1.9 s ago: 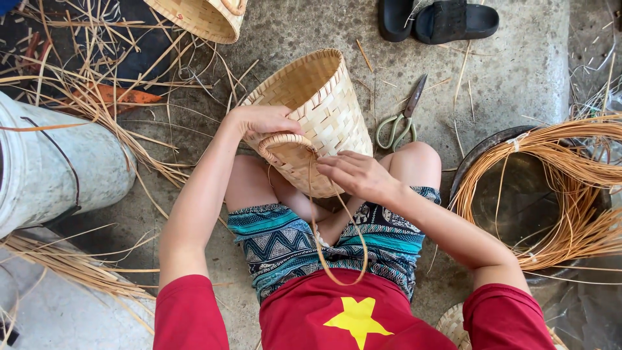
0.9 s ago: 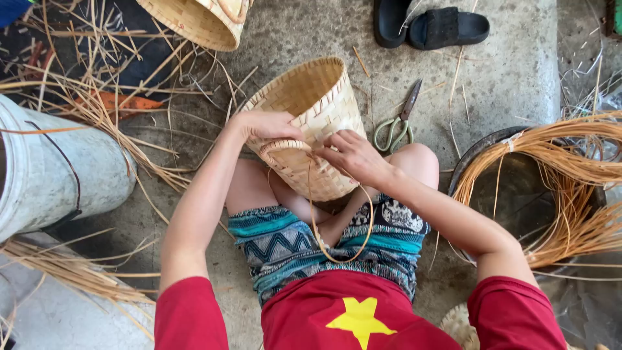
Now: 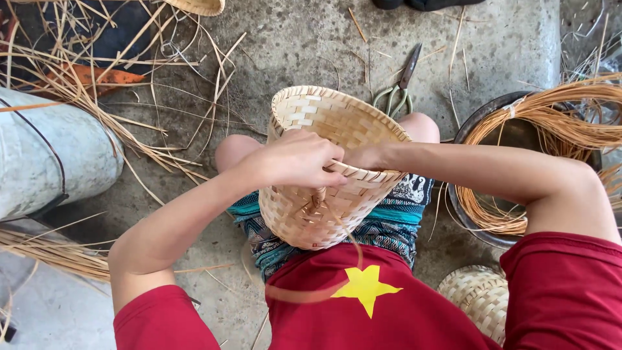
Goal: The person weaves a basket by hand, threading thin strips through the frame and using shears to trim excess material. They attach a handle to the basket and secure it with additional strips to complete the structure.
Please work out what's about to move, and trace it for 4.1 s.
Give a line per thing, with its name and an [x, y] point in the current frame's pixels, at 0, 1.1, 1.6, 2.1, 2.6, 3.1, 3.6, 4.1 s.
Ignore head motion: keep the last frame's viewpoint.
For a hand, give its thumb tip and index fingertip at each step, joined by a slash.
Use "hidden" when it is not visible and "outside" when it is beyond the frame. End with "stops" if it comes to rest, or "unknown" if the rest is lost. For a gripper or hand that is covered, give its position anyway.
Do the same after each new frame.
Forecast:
woven bamboo basket with handles: [326, 170] [330, 192] [336, 199] [341, 196] [341, 201] [310, 64] [329, 103] [330, 106]
thin rattan binding strip: [311, 295] hidden hidden [327, 120] [306, 90] [569, 26] [442, 137] [404, 127]
left hand: [344, 184]/[328, 171] [340, 105]/[335, 112] [316, 199]/[351, 133] [330, 201]/[352, 131] [321, 185]/[350, 137] [321, 146]/[334, 126] [330, 179]/[337, 162] [328, 182]/[335, 165]
right hand: [326, 164]/[323, 172] [319, 150]/[332, 140] [356, 162]/[358, 162] [321, 133]/[328, 137] [319, 115]/[324, 119] [551, 5]/[537, 16] [530, 97]/[520, 109] [347, 147]/[348, 146]

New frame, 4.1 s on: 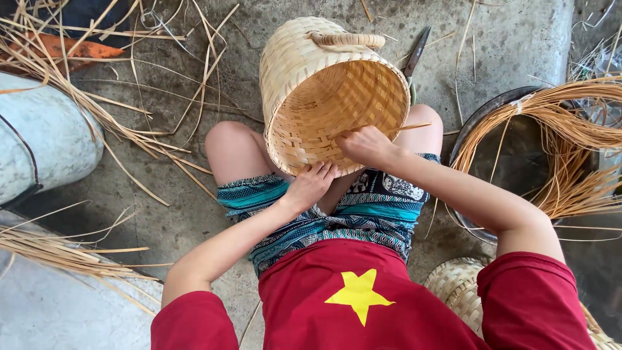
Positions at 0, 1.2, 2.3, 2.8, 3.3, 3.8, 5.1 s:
woven bamboo basket with handles: [330, 99] [289, 71] [301, 81] [303, 85] [261, 72] [333, 115] [333, 111]
thin rattan binding strip: [408, 127] [323, 126] [343, 165] [353, 174] [329, 94] [342, 134] [367, 143]
left hand: [325, 180]/[332, 163] [307, 106]/[307, 108] [319, 151]/[314, 137] [322, 157]/[317, 136] [287, 103]/[283, 116] [301, 111]/[311, 119] [300, 111]/[309, 114]
right hand: [347, 146]/[348, 144] [333, 123]/[338, 120] [321, 125]/[324, 121] [301, 123]/[306, 120] [337, 92]/[338, 82] [345, 141]/[362, 134] [331, 122]/[330, 122]

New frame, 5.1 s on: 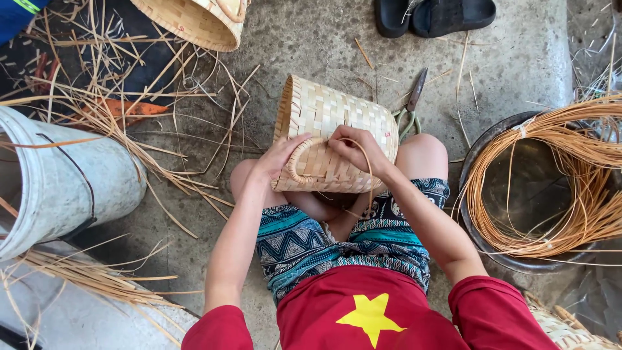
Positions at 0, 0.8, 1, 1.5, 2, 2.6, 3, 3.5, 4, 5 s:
woven bamboo basket with handles: [335, 136] [304, 126] [308, 129] [305, 130] [303, 136] [327, 114] [327, 127] [326, 122] [322, 122] [281, 106]
thin rattan binding strip: [367, 163] [465, 196] [381, 113] [385, 224] [336, 240] [350, 210] [342, 176] [315, 142] [309, 149] [315, 190]
left hand: [306, 138]/[315, 141] [291, 131]/[296, 136] [300, 142]/[296, 142] [302, 148]/[301, 142] [302, 151]/[299, 152] [331, 184]/[331, 180] [325, 197]/[323, 185] [324, 197]/[317, 181] [326, 175]/[330, 171] [320, 156]/[314, 157]
right hand: [333, 146]/[332, 146] [611, 183]/[604, 180] [435, 119]/[433, 109] [335, 161]/[328, 153] [338, 175]/[316, 161] [325, 160]/[329, 158] [347, 119]/[338, 113] [316, 156]/[319, 151] [323, 167]/[321, 166] [345, 190]/[340, 175]

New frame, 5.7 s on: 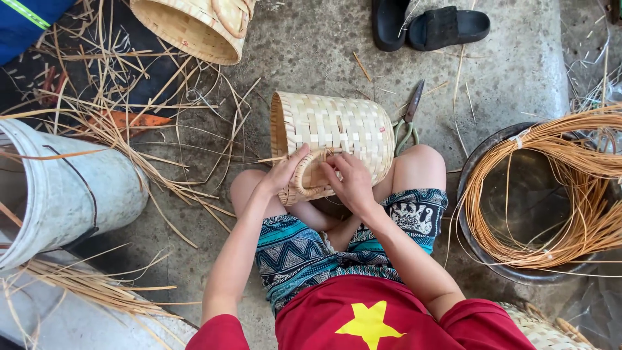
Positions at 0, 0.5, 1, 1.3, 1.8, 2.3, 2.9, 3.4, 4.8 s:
woven bamboo basket with handles: [330, 144] [330, 141] [334, 143] [339, 141] [320, 139] [318, 114] [332, 125] [331, 127] [328, 120]
thin rattan binding strip: [274, 159] [260, 156] [266, 162] [261, 162] [257, 171] [320, 151] [349, 207] [339, 204] [348, 272]
left hand: [303, 147]/[316, 153] [302, 144]/[313, 147] [305, 151]/[312, 148] [309, 151]/[318, 150] [315, 157]/[320, 157] [326, 180]/[324, 173] [333, 194]/[325, 173] [332, 195]/[328, 169] [360, 185]/[344, 166]
right hand: [326, 167]/[330, 163] [329, 171]/[331, 159] [339, 155]/[340, 157] [336, 150]/[341, 153] [342, 152]/[343, 154] [324, 156]/[329, 153] [335, 162]/[338, 157] [335, 154]/[340, 158] [390, 235]/[389, 241]

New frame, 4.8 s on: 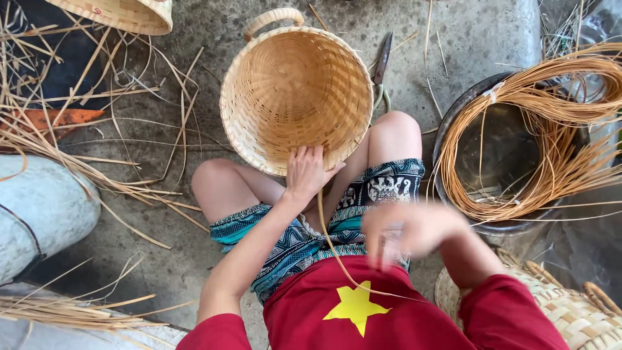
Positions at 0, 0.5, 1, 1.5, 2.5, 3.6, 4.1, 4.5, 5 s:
woven bamboo basket with handles: [296, 99] [294, 99] [293, 100] [299, 96] [285, 115] [302, 134] [309, 122] [311, 117] [305, 124]
thin rattan binding strip: [338, 261] [314, 233] [321, 225] [346, 225] [290, 186] [444, 208] [375, 91] [327, 30] [317, 116]
green-handled shears: [379, 80] [376, 87] [430, 108] [373, 146] [389, 90] stops
left hand: [341, 168]/[321, 149] [325, 155]/[320, 145] [316, 149]/[315, 141] [320, 146]/[311, 125] [258, 112]/[242, 100] [265, 111]/[250, 96] [257, 119]/[275, 119] [272, 138]/[285, 127] [267, 122]/[295, 120]
right hand: [383, 240]/[381, 242] [369, 104]/[385, 106] [438, 126]/[456, 112] [409, 141]/[415, 125] [375, 115]/[362, 122] [450, 161]/[437, 164] [330, 126]/[326, 121] [318, 140]/[320, 133] [325, 130]/[329, 116]

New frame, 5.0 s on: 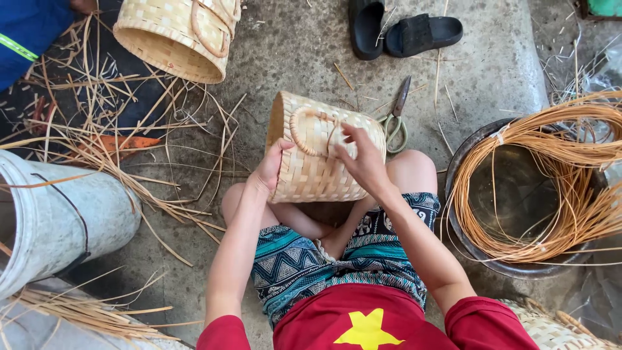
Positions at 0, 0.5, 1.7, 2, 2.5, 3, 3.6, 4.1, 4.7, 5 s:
woven bamboo basket with handles: [324, 148] [306, 150] [327, 153] [326, 154] [325, 158] [324, 156] [315, 162] [327, 163] [324, 161] [322, 158]
thin rattan binding strip: [331, 136] hidden [345, 204] [334, 211] [334, 153] [311, 142] [321, 110] [324, 162] [322, 162] [332, 158]
left hand: [291, 144]/[315, 145] [301, 164]/[318, 150] [327, 178]/[330, 182] [323, 177]/[326, 171] [328, 179]/[329, 172] [317, 175]/[322, 174] [305, 169]/[318, 162] [304, 178]/[316, 174] [311, 182]/[319, 175] [296, 166]/[313, 161]
right hand: [338, 147]/[342, 137] [322, 219]/[319, 203] [334, 173]/[338, 161] [328, 178]/[333, 164] [329, 186]/[331, 170] [332, 226]/[334, 216] [326, 147]/[324, 142] [325, 158]/[332, 156] [327, 161]/[325, 156] [351, 166]/[342, 168]

